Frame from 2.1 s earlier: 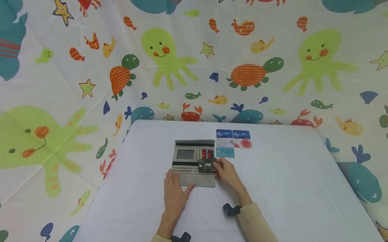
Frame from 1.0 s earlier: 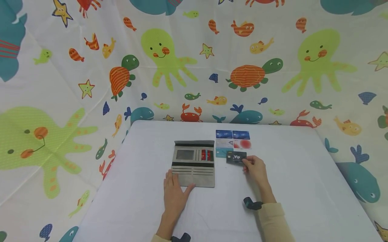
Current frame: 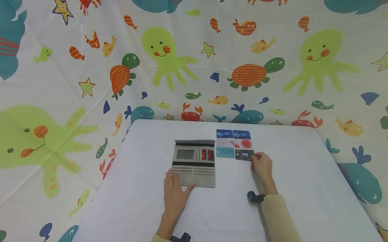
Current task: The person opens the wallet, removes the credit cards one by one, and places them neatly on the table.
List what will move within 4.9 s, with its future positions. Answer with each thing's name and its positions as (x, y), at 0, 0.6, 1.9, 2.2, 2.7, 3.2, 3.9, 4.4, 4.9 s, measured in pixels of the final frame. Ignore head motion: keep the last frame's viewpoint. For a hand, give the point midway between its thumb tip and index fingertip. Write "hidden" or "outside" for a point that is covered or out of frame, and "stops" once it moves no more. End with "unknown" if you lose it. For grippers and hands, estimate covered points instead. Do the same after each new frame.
right hand: (251, 156) (251, 155) (236, 151) (230, 153) (228, 153) (224, 152) (207, 153) (198, 155) (199, 156)

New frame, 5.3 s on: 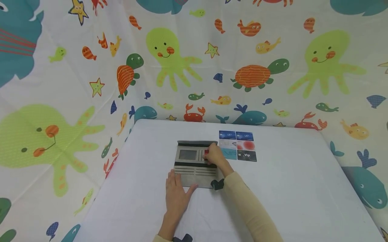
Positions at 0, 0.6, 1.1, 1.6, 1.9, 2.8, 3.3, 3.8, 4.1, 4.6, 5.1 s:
red VIP card: (207, 155) (207, 155) (207, 155) (210, 156) (211, 156) (213, 157) (221, 159) (225, 160) (226, 162) (228, 164) (229, 164)
right hand: (202, 154) (204, 152) (206, 153) (209, 154) (211, 155) (218, 156) (227, 158) (230, 160) (231, 161) (234, 164) (234, 164)

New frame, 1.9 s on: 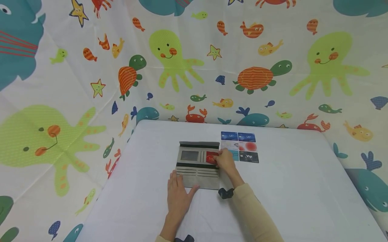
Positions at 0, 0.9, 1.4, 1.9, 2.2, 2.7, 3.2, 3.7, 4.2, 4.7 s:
red VIP card: (213, 157) (215, 158) (223, 160) (227, 161) (228, 163) (231, 166) stops
right hand: (213, 156) (220, 157) (229, 159) (232, 161) (233, 162) stops

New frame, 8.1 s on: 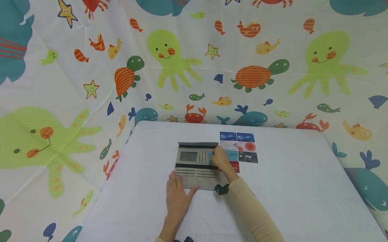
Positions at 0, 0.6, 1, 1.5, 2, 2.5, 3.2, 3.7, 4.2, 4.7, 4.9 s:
light blue VIP card: (210, 157) (211, 157) (212, 158) (212, 158) (213, 158) (214, 158) (216, 158) (218, 159) (231, 158) (244, 163) (248, 165)
right hand: (209, 158) (209, 155) (209, 155) (210, 156) (211, 156) (213, 157) (217, 158) (222, 159) (237, 160) (249, 164) (253, 166)

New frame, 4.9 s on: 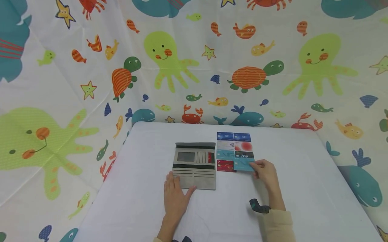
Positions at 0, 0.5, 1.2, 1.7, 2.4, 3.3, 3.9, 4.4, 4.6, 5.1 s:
right hand: (250, 165) (254, 170) (254, 170) (254, 171) (249, 171) (222, 156) (206, 155) (204, 155) stops

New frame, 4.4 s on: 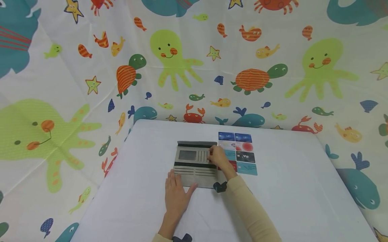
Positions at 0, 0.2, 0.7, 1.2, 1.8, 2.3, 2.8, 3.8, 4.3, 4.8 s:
red VIP card: (210, 157) (211, 157) (210, 158) (211, 157) (212, 157) (213, 157) (214, 156) (217, 157) stops
right hand: (205, 154) (206, 155) (206, 157) (208, 156) (209, 154) (212, 154) (211, 154) (218, 155) (220, 155) (223, 155)

